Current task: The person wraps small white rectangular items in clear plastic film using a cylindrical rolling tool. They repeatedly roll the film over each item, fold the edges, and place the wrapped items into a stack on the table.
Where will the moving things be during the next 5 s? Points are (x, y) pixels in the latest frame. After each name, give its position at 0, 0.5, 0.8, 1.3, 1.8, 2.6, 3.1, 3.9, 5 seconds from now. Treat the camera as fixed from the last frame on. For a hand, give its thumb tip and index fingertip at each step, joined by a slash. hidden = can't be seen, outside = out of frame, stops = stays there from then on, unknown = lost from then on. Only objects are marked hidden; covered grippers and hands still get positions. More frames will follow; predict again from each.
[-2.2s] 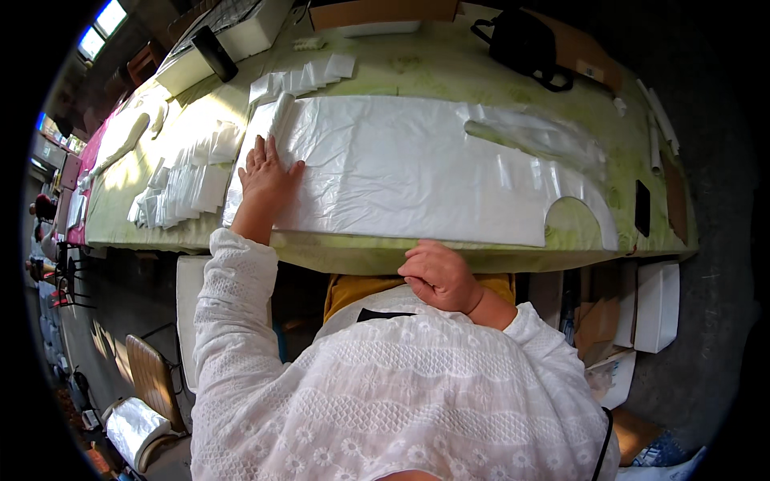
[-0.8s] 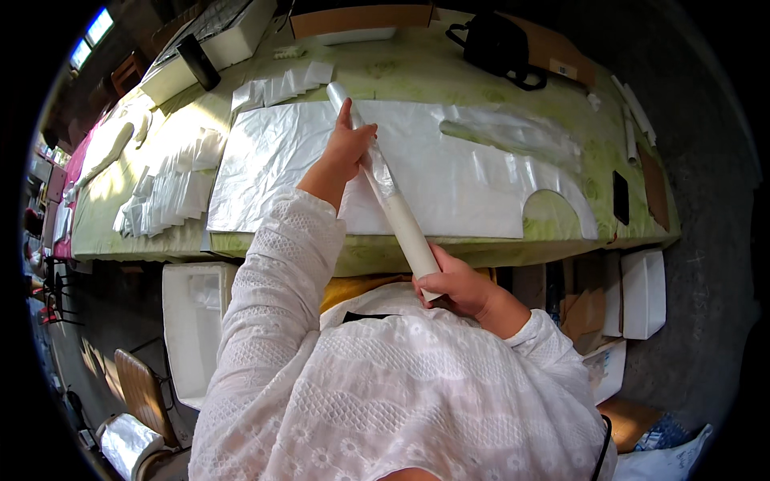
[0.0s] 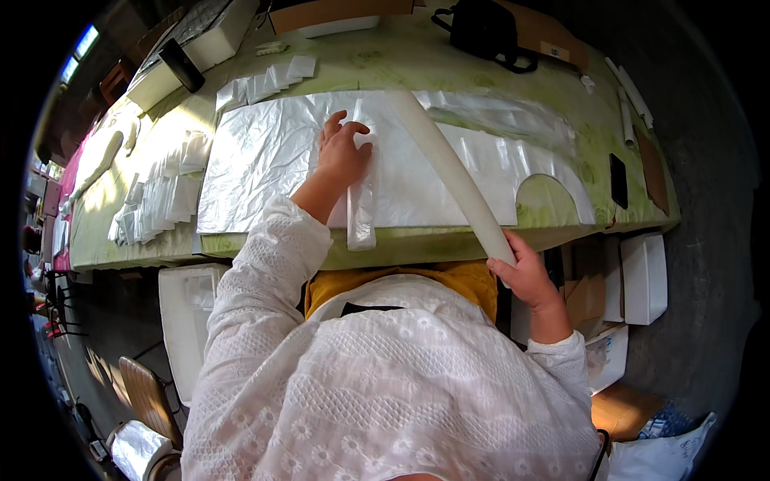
white cylindrical rolling tube: (455, 174) (437, 146) (440, 152) stops
thin translucent plastic bag: (362, 178) (373, 194) (375, 205) (378, 201) (378, 175) (367, 175) (377, 215) (371, 193) (365, 230)
left hand: (364, 144)/(360, 134) (380, 267)/(395, 225) (353, 245)/(379, 206) (367, 234)/(385, 201) (369, 212)/(356, 169) (402, 219)/(378, 168) (366, 242)/(374, 199) (361, 203)/(355, 203) (366, 263)/(350, 230)
right hand: (488, 261)/(490, 236) (476, 198)/(482, 165) (409, 240)/(385, 212) (402, 265)/(382, 251) (391, 182)/(399, 189) (392, 200)/(395, 189) (397, 239)/(398, 230) (386, 194)/(401, 200) (383, 233)/(379, 203)

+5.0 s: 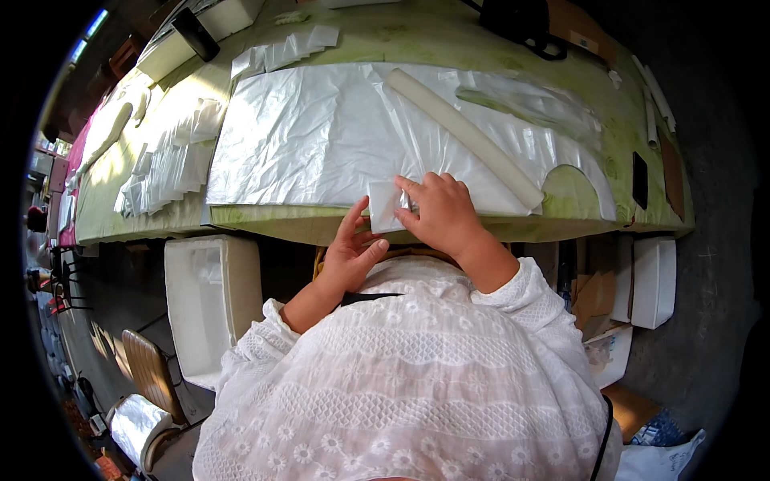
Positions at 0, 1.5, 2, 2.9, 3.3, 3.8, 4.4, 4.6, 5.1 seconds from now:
white cylindrical rolling tube: (468, 132) (466, 127) (446, 154) (444, 147) stops
thin translucent plastic bag: (386, 206) (204, 126) stops
thin translucent plastic bag: (397, 135) (397, 135) (397, 135) (476, 136) (485, 130) (486, 143) (390, 134) (390, 134) (383, 123)
left hand: (383, 240)/(368, 205) (262, 123)/(260, 104) (458, 189)/(464, 164) (474, 190)/(482, 156) (517, 152)/(515, 135) (464, 113)/(452, 78) (250, 110)/(243, 106) (255, 105)/(245, 101) (421, 154)/(428, 120)
right hand: (403, 210)/(400, 179) (507, 188)/(509, 160) (484, 195)/(494, 172) (585, 170)/(616, 161) (495, 178)/(506, 147) (533, 169)/(565, 135) (510, 174)/(515, 159) (516, 174)/(519, 162) (438, 241)/(450, 203)

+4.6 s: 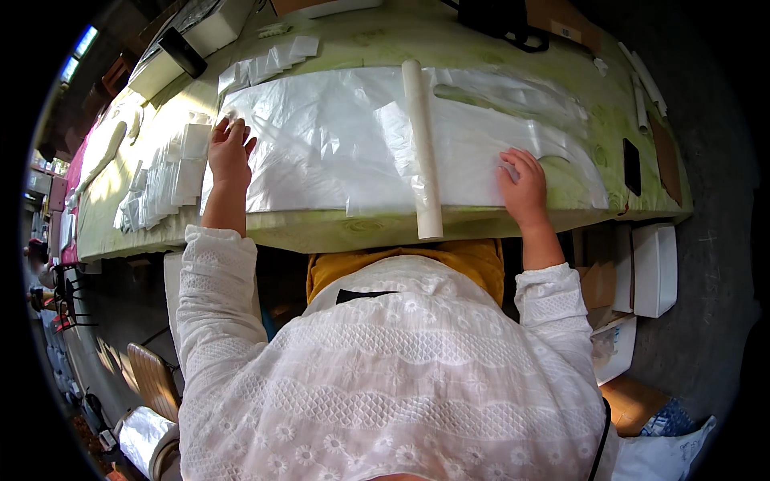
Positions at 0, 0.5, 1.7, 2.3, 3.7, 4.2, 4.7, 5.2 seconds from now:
white cylindrical rolling tube: (422, 147) (420, 147) (370, 173) (365, 175) (341, 175) (252, 173) (218, 174) (351, 199)
thin translucent plastic bag: (373, 138) (362, 128) (334, 126) (344, 125) (296, 136) (245, 139) (220, 143) (352, 155)
left hand: (241, 119)/(232, 115) (403, 156)/(408, 122) (387, 170)/(385, 151) (368, 175)/(373, 158) (377, 165)/(388, 152) (281, 184)/(280, 156) (237, 181)/(213, 153) (358, 208)/(343, 179)
right hand: (501, 169)/(504, 156) (424, 240)/(432, 202) (410, 178)/(407, 155) (502, 96)/(521, 93) (315, 195)/(307, 181) (392, 247)/(384, 242) (393, 248)/(385, 244) (376, 204)/(364, 201)

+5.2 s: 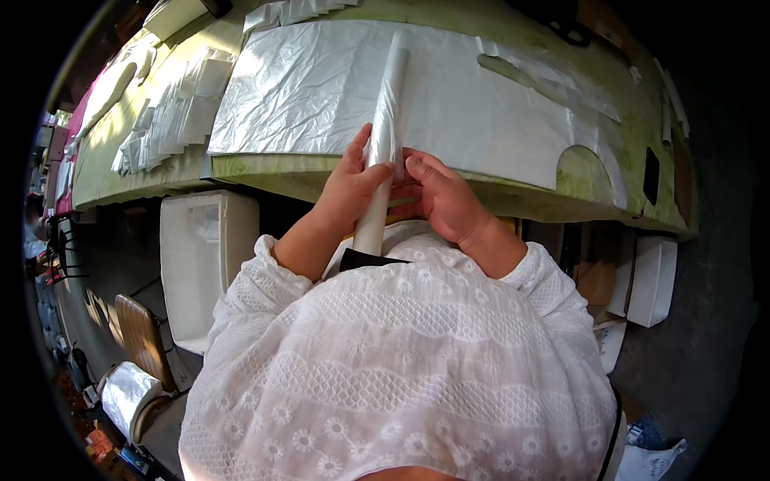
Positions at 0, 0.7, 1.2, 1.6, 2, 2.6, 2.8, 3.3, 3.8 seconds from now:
white cylindrical rolling tube: (383, 150) (379, 145) (396, 142) (424, 125) (418, 131) (445, 125) (459, 139) (463, 165) (510, 222)
thin translucent plastic bag: (389, 106) (385, 109) (405, 109) (431, 80) (406, 77) (436, 91) (449, 99) (427, 83) (387, 84)
left hand: (388, 161)/(373, 130) (386, 218)/(357, 157) (385, 212)/(368, 161) (413, 189)/(403, 133) (423, 83)/(399, 43) (447, 69)/(423, 36) (458, 79)/(439, 40) (424, 44)/(417, 35) (394, 54)/(395, 41)
right hand: (411, 159)/(393, 156) (403, 166)/(385, 171) (407, 171)/(392, 175) (434, 149)/(409, 151) (426, 164)/(425, 157) (451, 172)/(447, 166) (462, 188)/(458, 172) (477, 229)/(470, 202) (527, 297)/(525, 261)

